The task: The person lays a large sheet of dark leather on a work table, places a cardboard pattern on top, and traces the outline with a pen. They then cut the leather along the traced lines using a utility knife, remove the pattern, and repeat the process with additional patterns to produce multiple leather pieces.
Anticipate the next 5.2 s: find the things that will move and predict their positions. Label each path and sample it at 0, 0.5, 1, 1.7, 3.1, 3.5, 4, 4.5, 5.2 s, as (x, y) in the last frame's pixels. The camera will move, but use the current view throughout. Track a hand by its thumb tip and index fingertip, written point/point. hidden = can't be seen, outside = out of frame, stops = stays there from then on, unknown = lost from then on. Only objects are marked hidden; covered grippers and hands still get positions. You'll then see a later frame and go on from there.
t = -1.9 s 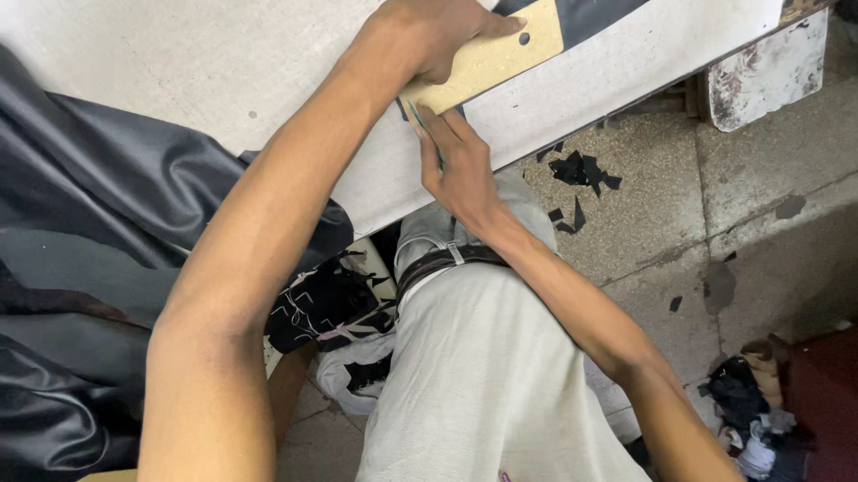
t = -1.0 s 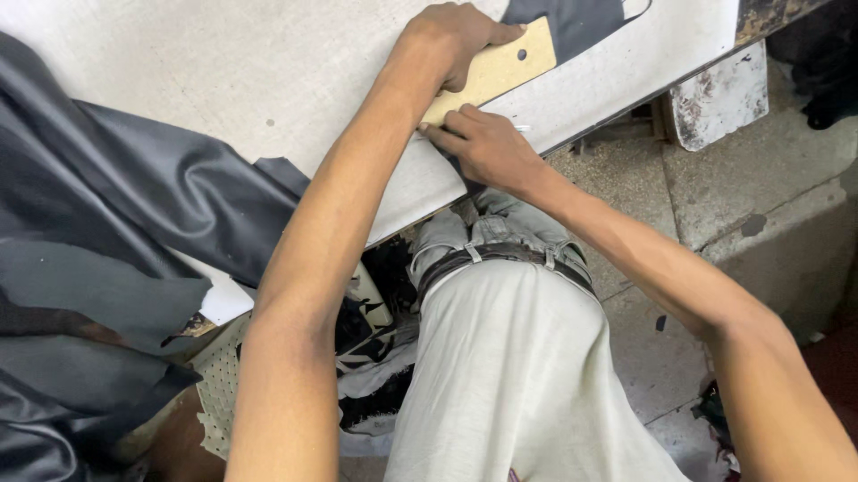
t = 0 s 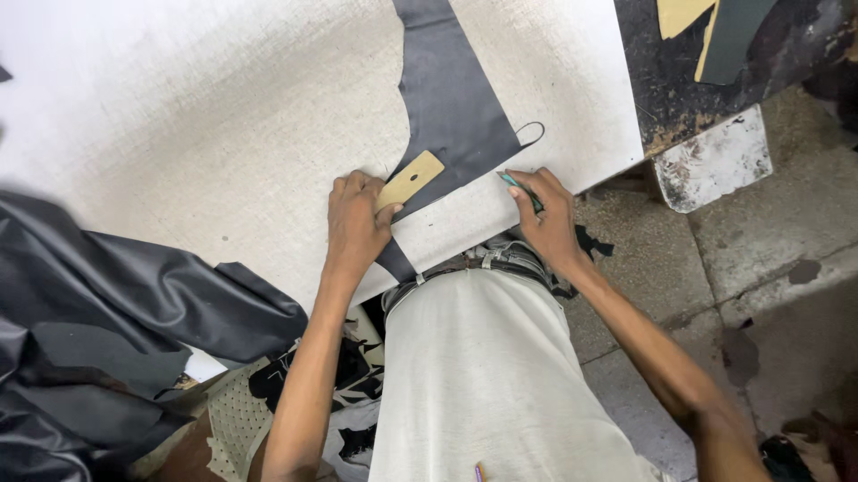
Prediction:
small narrow cardboard pattern with hole: (401, 189) (400, 192) (385, 198) hidden hidden hidden hidden hidden hidden
teal utility knife: (523, 191) (504, 159) (498, 156) (493, 165) (462, 142) (473, 253) (468, 148) (508, 87) outside
irregular dark leather offcut: (449, 100) (449, 100) (449, 100) (449, 100) (399, 156) (371, 183) (355, 174) (349, 174) (334, 166)
left hand: (401, 210)/(388, 186) (407, 213)/(392, 184) (393, 207)/(378, 195) outside (450, 301)/(456, 281) (335, 232)/(348, 217) (300, 193)/(306, 193) (317, 231)/(300, 232) (475, 223)/(479, 200)
right hand: (513, 188)/(505, 172) (495, 159)/(495, 148) (494, 158)/(495, 151) (486, 166)/(491, 156) (421, 134)/(438, 125) (450, 217)/(438, 226) (443, 160)/(459, 157) (483, 79)/(483, 90) outside

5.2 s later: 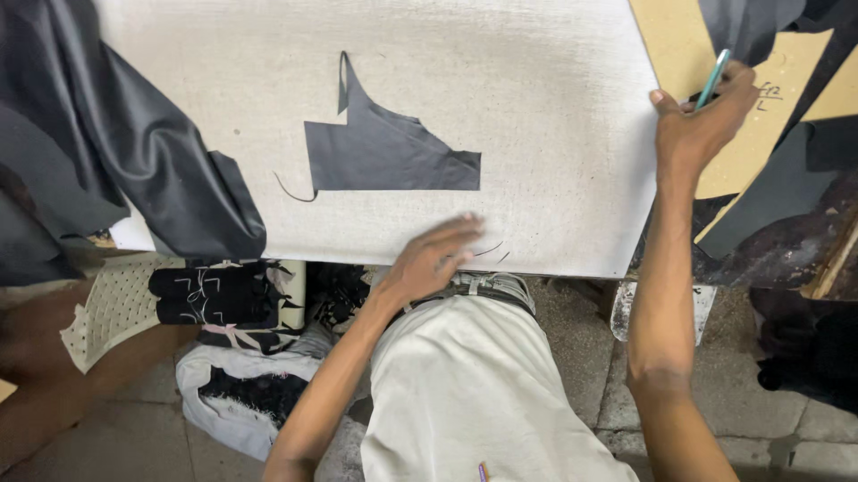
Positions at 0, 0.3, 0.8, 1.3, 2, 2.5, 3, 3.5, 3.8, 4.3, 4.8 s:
teal utility knife: (711, 83) (687, 124) (453, 165) (470, 200) (474, 197) (377, 154) (506, 161) (452, 172) (446, 213) (461, 204) (476, 196)
wide rectangular cardboard pattern with hole: (673, 40) (591, 66) (339, 166) (354, 167) (369, 169) (374, 169) stops
small square leather scrap: hidden hidden hidden hidden hidden hidden hidden hidden (468, 183) (469, 206) hidden
left hand: (468, 255)/(481, 238) (337, 188)/(336, 166) (321, 190)/(318, 166) (324, 192)/(324, 177) (324, 193)/(325, 177) (396, 233)/(375, 178) (409, 223)/(395, 169) (410, 202)/(432, 154) (409, 194)/(433, 155) (410, 191)/(431, 152) (336, 194)/(342, 180)
right hand: (660, 97)/(716, 70) (639, 105)/(649, 106) (428, 163)/(440, 147) (443, 195)/(452, 192) (447, 190)/(457, 175) (353, 166)/(327, 137) (478, 172)/(458, 146) (451, 174)/(457, 152) (443, 224)/(453, 196) (493, 236)/(490, 221) (444, 198)/(465, 175)

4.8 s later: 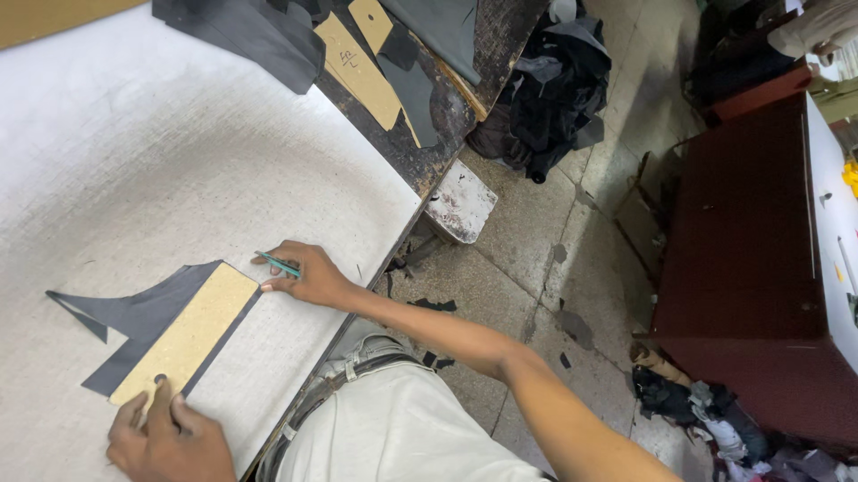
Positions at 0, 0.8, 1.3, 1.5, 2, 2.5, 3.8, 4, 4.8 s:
teal utility knife: (280, 265) (276, 279) (280, 273) (243, 304) (235, 354) (340, 219) (359, 223) (362, 223) (368, 129)
irregular dark leather offcut: (145, 315) (145, 315) (145, 315) (145, 315) (145, 315) (145, 315) (145, 315) (145, 315) (208, 357)
wide rectangular cardboard pattern with hole: (188, 337) (188, 338) (188, 337) (195, 330) (195, 330) (195, 330) (420, 131) (267, 33) (259, 42)
wide rectangular leather piece: hidden hidden hidden hidden hidden hidden (410, 94) outside outside
left hand: (179, 406)/(169, 391) (163, 421)/(153, 412) (163, 420)/(154, 407) (140, 431)/(145, 400) (161, 407)/(164, 326) (164, 402)/(165, 335) (423, 138)/(409, 102) (274, 64)/(185, 30) (204, 382)/(198, 392)
right hand: (263, 293)/(255, 265) (260, 296)/(258, 284) (260, 293)/(255, 282) (255, 312)/(231, 297) (216, 399)/(178, 410) (327, 249)/(296, 251) (369, 228)/(355, 227) (365, 228)/(355, 221) (347, 142)/(342, 131)

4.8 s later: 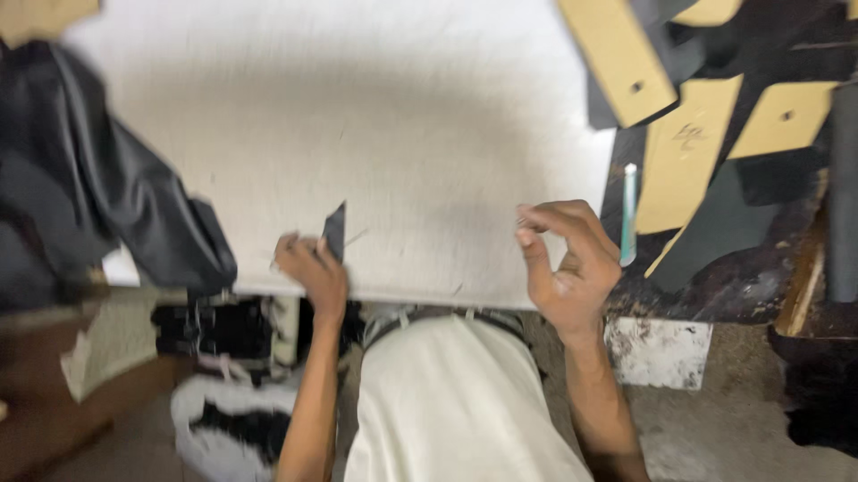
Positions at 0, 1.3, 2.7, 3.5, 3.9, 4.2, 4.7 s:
large dark leather sheet: (121, 181) (155, 189) (289, 152) (303, 180) (297, 188) (297, 184) (309, 181)
left hand: (321, 241)/(314, 242) (115, 201)/(109, 204) (149, 216)/(150, 227) (172, 231)/(144, 212) (465, 212)/(456, 161) (528, 251)/(534, 199) (529, 258)/(536, 209)
right hand: (525, 233)/(529, 222) (226, 248)/(251, 215) (521, 231)/(539, 234) (544, 288)/(559, 287) (541, 316)/(553, 296) (520, 340)/(531, 333) (533, 358)/(543, 357)

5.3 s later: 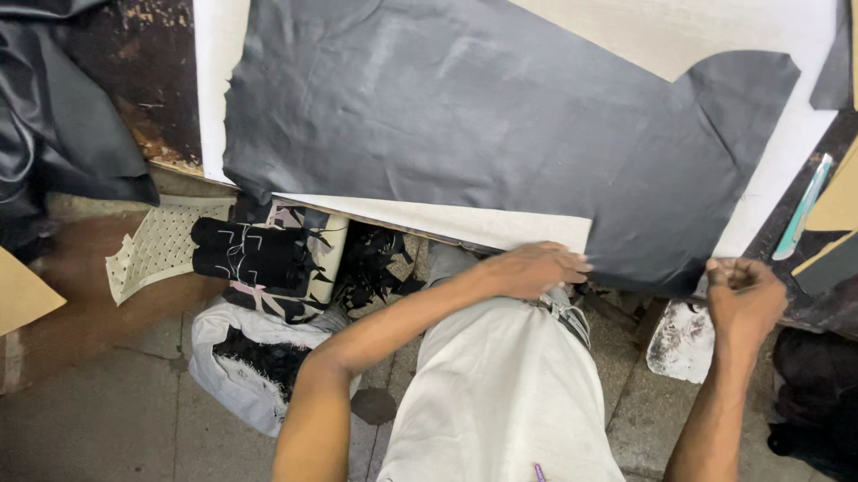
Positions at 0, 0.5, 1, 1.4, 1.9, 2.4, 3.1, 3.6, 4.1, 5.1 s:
large dark leather sheet: (496, 134) (493, 119) (496, 120) (487, 112) (492, 116) (498, 120) (470, 123) (481, 121) stops
left hand: (557, 273)/(588, 267) (312, 8)/outside unknown
right hand: (714, 267)/(722, 269) (719, 167)/(751, 178) (791, 208)/(823, 215) (806, 226)/(815, 224) (646, 204)/(704, 186) (411, 187)/(424, 136) (313, 126)/(308, 74) (501, 162)/(533, 123) (634, 194)/(687, 173) (504, 95)/(544, 47)

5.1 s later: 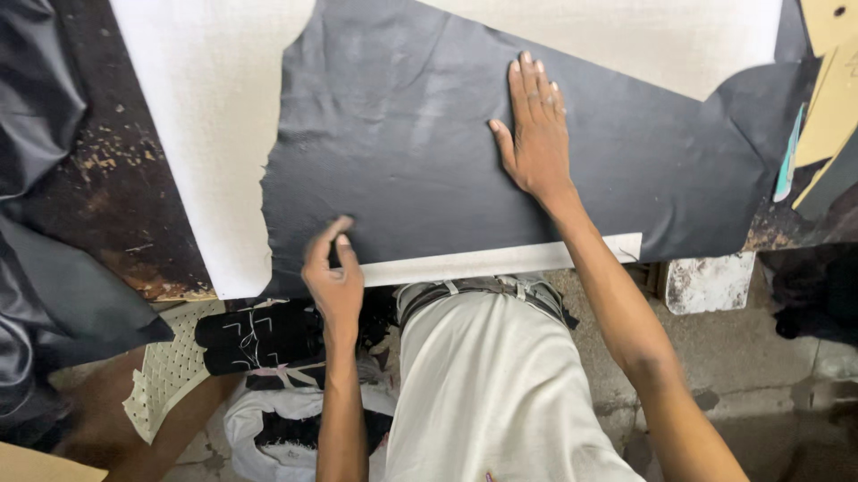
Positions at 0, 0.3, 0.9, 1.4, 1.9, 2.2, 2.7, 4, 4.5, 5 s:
large cardboard pattern with curved notch: hidden hidden hidden hidden outside (510, 36) (423, 173) (435, 185) (437, 183) (448, 182)
left hand: (348, 237)/(347, 217) (517, 375)/(556, 371) (366, 349)/(391, 327) (352, 264)/(323, 235) (349, 246)/(312, 217) (350, 244)/(310, 217) (346, 252)/(308, 232) (306, 266)/(308, 259) (309, 267)/(311, 260) (354, 287)/(346, 292)
right hand: (491, 120)/(518, 65) (486, 101)/(488, 73) unknown

